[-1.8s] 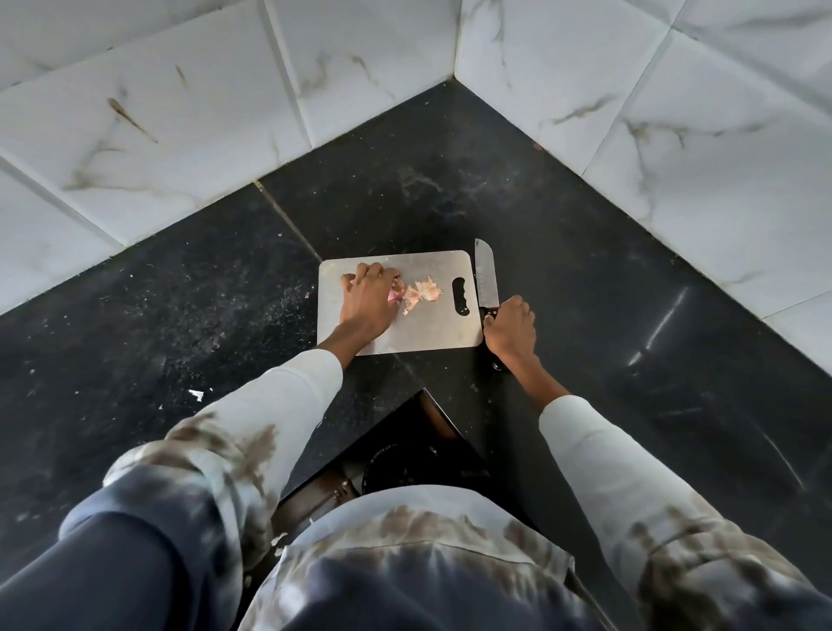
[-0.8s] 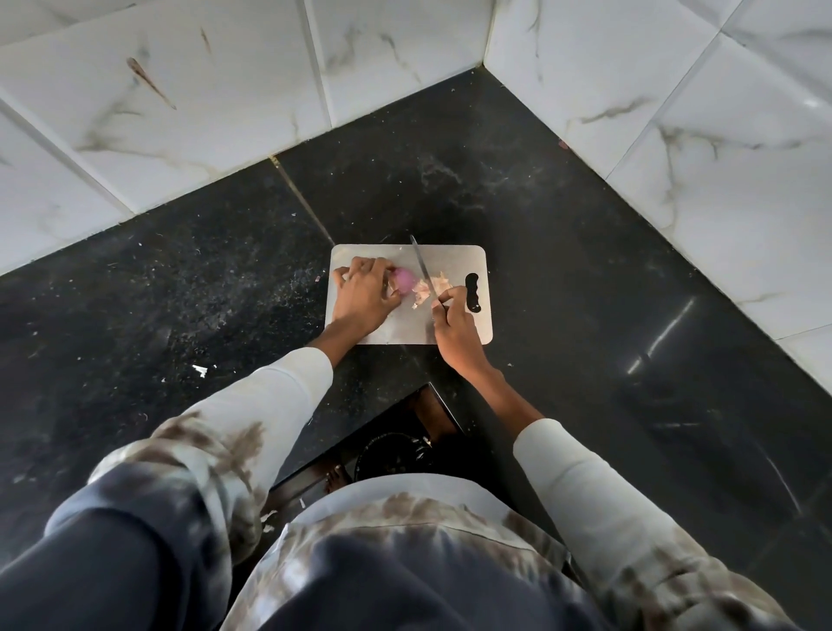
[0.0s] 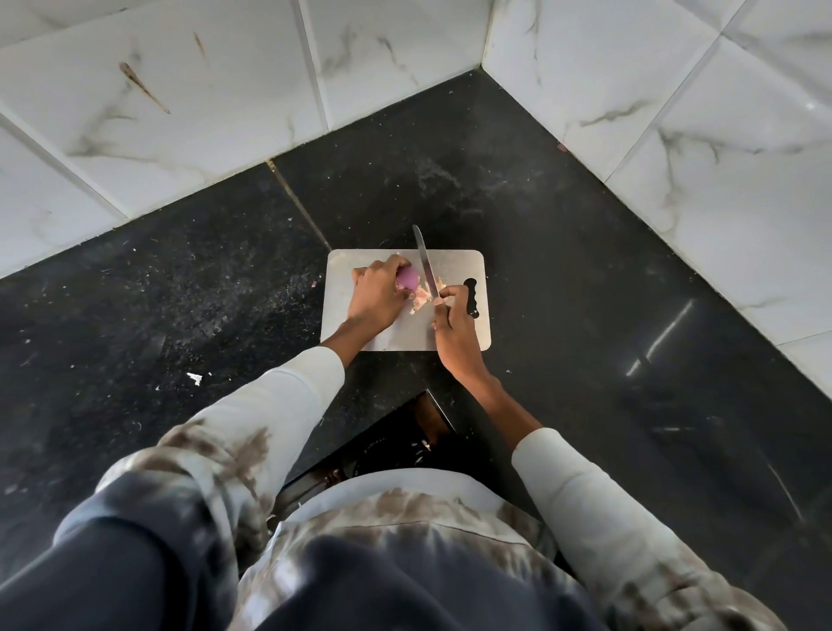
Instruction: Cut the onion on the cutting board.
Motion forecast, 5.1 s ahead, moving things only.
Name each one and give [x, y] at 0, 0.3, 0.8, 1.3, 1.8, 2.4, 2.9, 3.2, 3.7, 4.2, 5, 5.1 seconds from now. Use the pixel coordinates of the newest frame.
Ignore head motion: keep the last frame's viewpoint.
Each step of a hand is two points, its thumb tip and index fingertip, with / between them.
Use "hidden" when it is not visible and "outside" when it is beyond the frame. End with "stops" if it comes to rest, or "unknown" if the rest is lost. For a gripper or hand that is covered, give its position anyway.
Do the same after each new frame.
kitchen knife with black handle: [432, 280] [423, 283] [415, 280] [411, 274] [422, 299] [418, 299] [429, 296] [431, 298] [431, 302] [426, 301] [417, 298] [418, 298]
peeled purple onion: [407, 278] [404, 282] [403, 282] [404, 283] [406, 282] [395, 268] [406, 292] [405, 293] [407, 316] stops
left hand: [406, 293]/[407, 266] [404, 295]/[402, 267] [404, 293]/[400, 269] [402, 289]/[401, 270] [402, 289]/[400, 274] [402, 280]/[391, 259] [416, 296]/[401, 278] [417, 287]/[393, 277] [419, 321]/[411, 305] [417, 317]/[412, 297] [411, 330]/[409, 301] [414, 329]/[410, 303]
right hand: [439, 305]/[441, 296] [432, 310]/[433, 298] [425, 313]/[434, 288] [422, 301]/[424, 281] [429, 326]/[427, 322] [427, 325]/[426, 312] [437, 327]/[439, 320] [440, 329]/[442, 323] [438, 328]/[439, 324] [433, 325]/[435, 316] [406, 314]/[422, 298] [408, 314]/[422, 301]

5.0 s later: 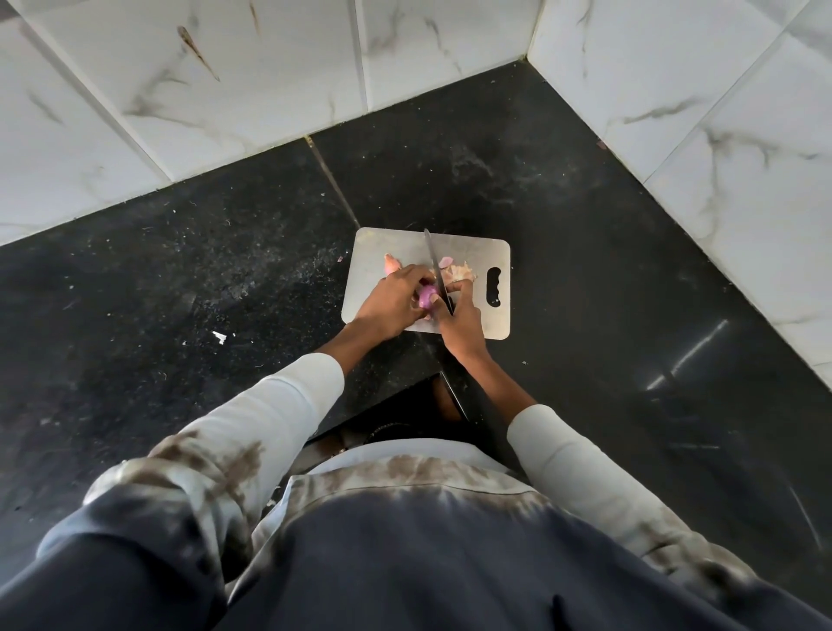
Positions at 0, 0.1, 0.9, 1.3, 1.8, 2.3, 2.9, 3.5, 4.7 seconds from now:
kitchen knife with black handle: [441, 281] [441, 280] [428, 265] [424, 269] [426, 263] [425, 261] [424, 257] [427, 260] [454, 262]
peeled purple onion: [426, 297] [427, 296] [416, 266] [412, 266] [415, 263] stops
left hand: [432, 312]/[432, 283] [434, 310]/[433, 285] [413, 281]/[413, 261] [415, 280]/[409, 260] [417, 277]/[411, 261] [413, 278]/[410, 260] [414, 277]/[411, 252] [415, 277]/[414, 252] [419, 272]/[419, 249]
right hand: [428, 295]/[446, 282] [430, 296]/[445, 284] [434, 293]/[440, 272] [433, 299]/[444, 274] [438, 292]/[446, 269] [431, 288]/[445, 263] [430, 282]/[443, 260] [431, 282]/[445, 258] [461, 290]/[464, 281]

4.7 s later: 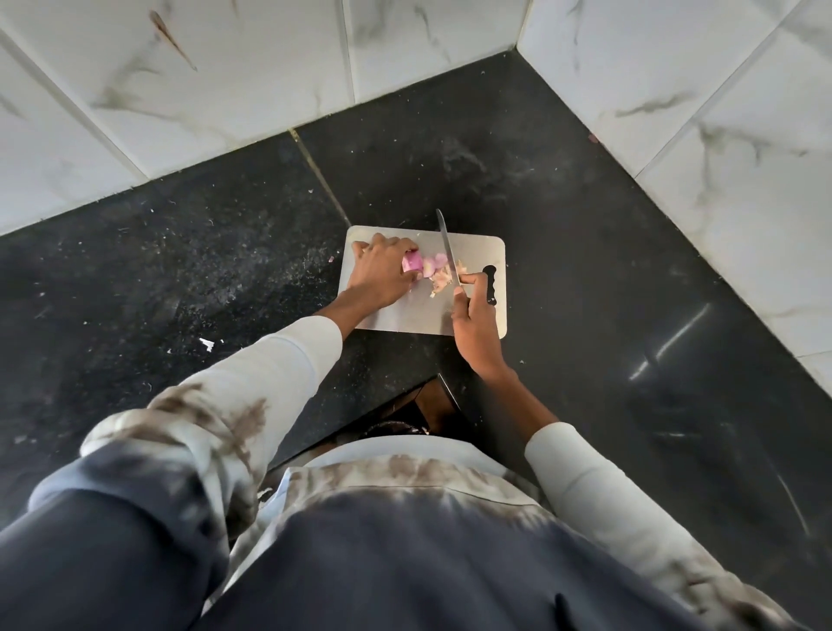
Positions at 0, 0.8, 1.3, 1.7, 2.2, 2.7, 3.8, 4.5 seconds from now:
kitchen knife with black handle: [451, 263] [421, 257] [414, 257] [415, 258] [433, 266] [423, 274] [421, 270] [430, 299]
peeled purple onion: [412, 261] [398, 247] [371, 240] stops
small reddish-brown onion: hidden hidden [384, 268] [390, 268] [404, 270] stops
left hand: [414, 273]/[413, 249] [404, 253]/[402, 240] [374, 246]/[361, 236] [379, 281]/[388, 257] [409, 274]/[406, 257] [413, 277]/[408, 271] [407, 272]/[410, 274] [400, 276]/[408, 272]
right hand: [459, 291]/[462, 282] [428, 285]/[437, 266] [421, 283]/[433, 262] [422, 285]/[436, 264] [440, 296]/[456, 276] [431, 302]/[442, 279] [432, 301]/[436, 282] [440, 329]/[440, 325]

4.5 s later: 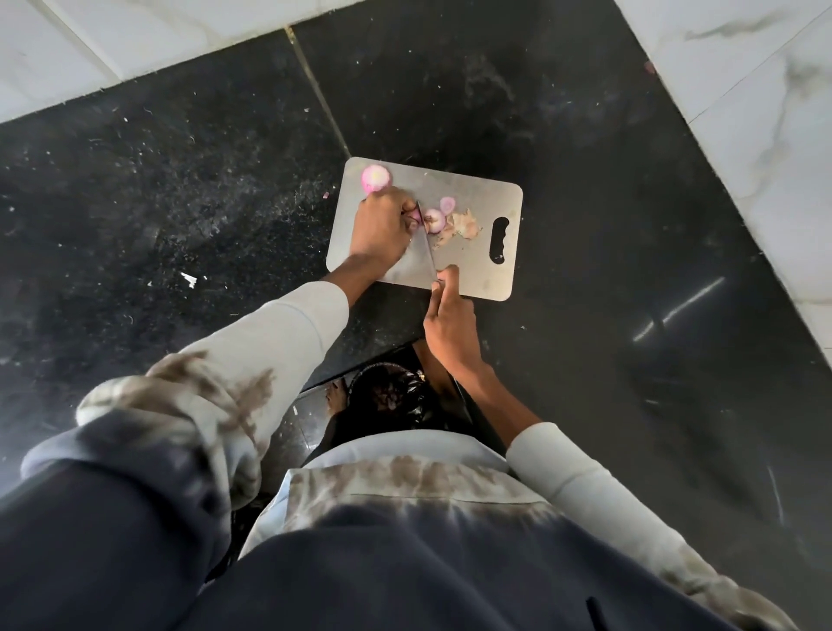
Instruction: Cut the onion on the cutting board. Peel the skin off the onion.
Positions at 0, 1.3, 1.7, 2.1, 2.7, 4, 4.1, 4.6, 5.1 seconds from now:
kitchen knife with black handle: [430, 252] [431, 239] [420, 235] [420, 231] [420, 226] [417, 251] [422, 252] [491, 240] [504, 240]
right hand: [438, 286]/[439, 282] [441, 265]/[457, 243] [428, 266]/[445, 240] [430, 263]/[445, 239] [432, 262]/[438, 246] [428, 279]/[431, 273] [434, 284]/[438, 277] [486, 254]/[509, 249] [492, 247]/[508, 242]

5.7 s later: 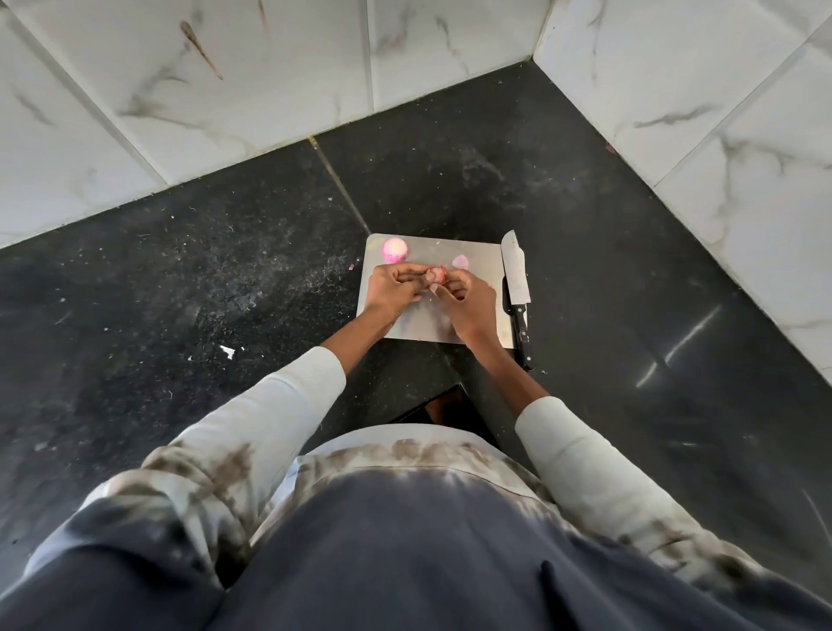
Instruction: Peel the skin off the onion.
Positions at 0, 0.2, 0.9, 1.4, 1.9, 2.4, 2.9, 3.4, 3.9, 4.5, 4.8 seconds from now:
small reddish-brown onion: [435, 275] [437, 273] [440, 271] [441, 272] [460, 278] [445, 268] [438, 260] [432, 258] stops
left hand: [435, 277]/[432, 274] [429, 274]/[431, 271] [426, 270]/[427, 268] [434, 275]/[432, 268] [428, 277]/[432, 270] [441, 265]/[438, 265] [433, 259]/[438, 262] [428, 258]/[434, 262] stops
right hand: [433, 283]/[439, 276] [435, 280]/[437, 275] [438, 268]/[439, 270] [443, 271]/[443, 270] [463, 275]/[461, 271] [444, 269]/[457, 258] [440, 259]/[447, 253] [439, 254]/[445, 253] [440, 253]/[442, 252] [435, 252]/[438, 249] [430, 255]/[439, 257]

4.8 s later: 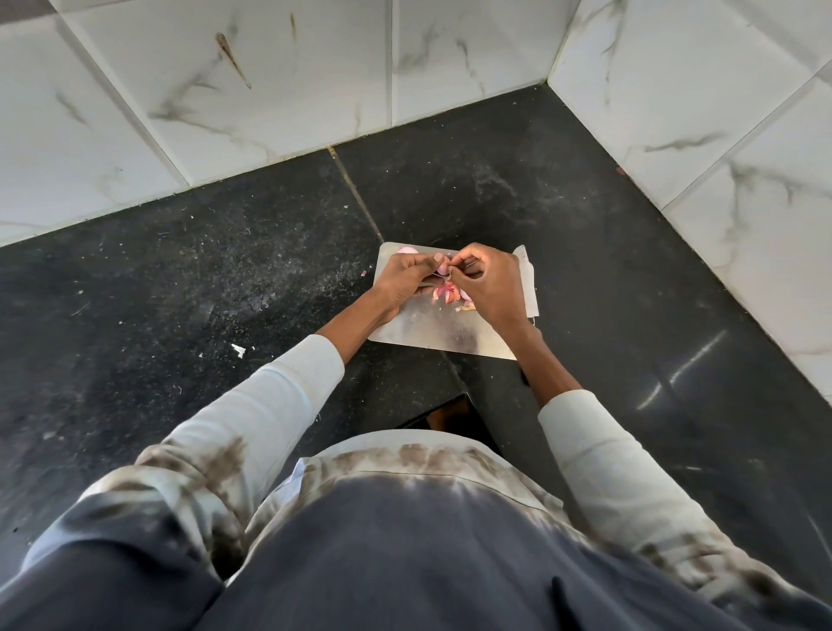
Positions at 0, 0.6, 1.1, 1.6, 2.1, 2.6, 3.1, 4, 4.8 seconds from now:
small reddish-brown onion: [445, 265] [442, 260] [441, 272] [444, 275] [448, 274] [454, 270] [451, 272] [461, 272] [464, 270]
left hand: [441, 262]/[448, 272] [434, 257]/[448, 266] [433, 271]/[439, 270] [438, 272]/[441, 270] [440, 280]/[443, 273] [442, 276]/[443, 281] [442, 275]/[439, 282] [450, 266]/[447, 264] [450, 266]/[447, 266]
right hand: [443, 264]/[452, 266] [448, 270]/[454, 274] [459, 286]/[468, 275] [443, 278]/[456, 274] [441, 274]/[460, 278] [448, 273]/[458, 270] [445, 276]/[454, 275] [463, 273]/[464, 267] [466, 272]/[468, 265]

